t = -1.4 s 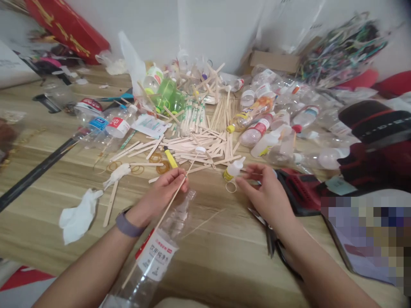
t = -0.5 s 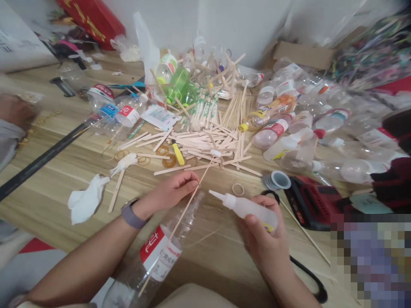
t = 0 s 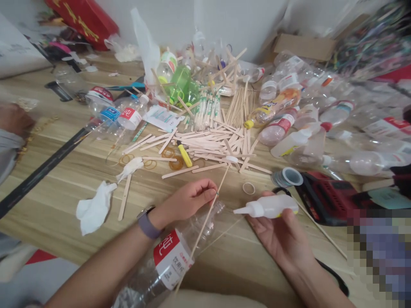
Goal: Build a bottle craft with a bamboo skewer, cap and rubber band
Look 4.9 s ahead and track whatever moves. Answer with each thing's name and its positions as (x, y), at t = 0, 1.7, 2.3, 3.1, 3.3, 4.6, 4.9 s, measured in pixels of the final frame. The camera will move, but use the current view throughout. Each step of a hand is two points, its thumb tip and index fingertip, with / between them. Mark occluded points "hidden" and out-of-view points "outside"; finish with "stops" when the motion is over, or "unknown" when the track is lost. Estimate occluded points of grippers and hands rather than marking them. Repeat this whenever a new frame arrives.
white glue bottle with yellow-green label: (270, 207) (273, 196) (278, 203) (276, 203) (276, 204) (287, 203) (295, 210)
bamboo skewer with white cap: (203, 228) (216, 226) stops
left hand: (218, 190)/(213, 200) (224, 197)/(220, 208) stops
right hand: (286, 209)/(266, 196) (252, 202)/(258, 182) (250, 209)/(256, 188) (247, 210)/(254, 186) (249, 212)/(253, 189) (262, 206)/(268, 184) (270, 214)/(279, 189)

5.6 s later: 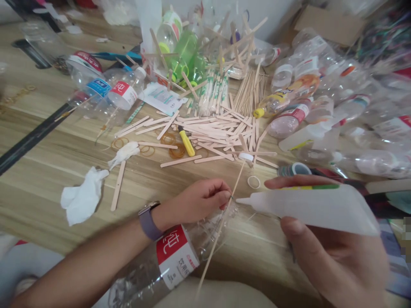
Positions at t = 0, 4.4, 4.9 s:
white glue bottle with yellow-green label: (313, 207) (293, 218) (292, 217)
right hand: (278, 211)/(285, 187) (264, 225)/(277, 198) unknown

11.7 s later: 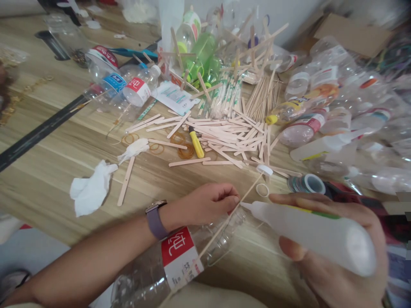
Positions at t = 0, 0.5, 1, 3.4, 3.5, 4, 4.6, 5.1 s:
white glue bottle with yellow-green label: (315, 232) (324, 198) (302, 191) (322, 231) (322, 231) (322, 234) (326, 234) (329, 237)
right hand: (275, 233)/(321, 208) (334, 198)/(323, 181) (319, 178)/(295, 175) (284, 237)/(310, 211) (282, 234)/(309, 209) (278, 234)/(306, 212) (279, 236)/(294, 213) (281, 235)/(308, 212)

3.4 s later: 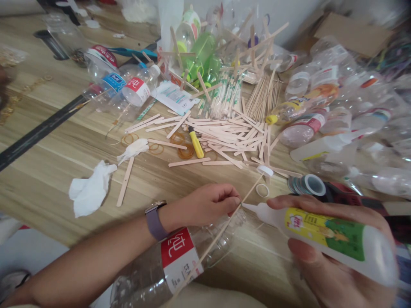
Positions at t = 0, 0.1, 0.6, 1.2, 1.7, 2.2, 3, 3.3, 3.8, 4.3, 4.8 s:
white glue bottle with yellow-green label: (322, 233) (323, 233) (323, 235) (327, 236) (329, 238) (323, 236) (320, 238) (317, 235) (318, 231) (334, 233) (332, 227)
right hand: (284, 238)/(311, 212) (282, 235)/(309, 210) (278, 235)/(307, 213) (279, 237)/(294, 214) (281, 236)/(309, 213) (278, 240)/(304, 215) (280, 241)/(310, 217) (282, 241)/(307, 215) (277, 230)/(307, 208) (283, 237)/(311, 208) (282, 228)/(307, 204)

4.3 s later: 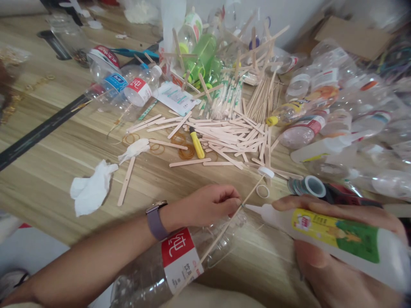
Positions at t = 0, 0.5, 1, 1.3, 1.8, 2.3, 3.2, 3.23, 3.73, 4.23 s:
white glue bottle with yellow-green label: (334, 234) (332, 228) (335, 229) (340, 231) (347, 235) (359, 250) (348, 237) (346, 237) (350, 247) (348, 244)
bamboo skewer with white cap: (218, 237) (217, 236) (211, 237) (210, 238) (208, 235) (203, 231) (212, 236) stops
right hand: (284, 237)/(312, 209) (283, 229)/(307, 205) (284, 228)/(309, 206) (286, 231)/(306, 204) (303, 246)/(313, 205) (294, 244)/(310, 214) (287, 222)/(308, 211) (285, 221)/(310, 211) (293, 244)/(308, 209) (289, 239)/(301, 210)

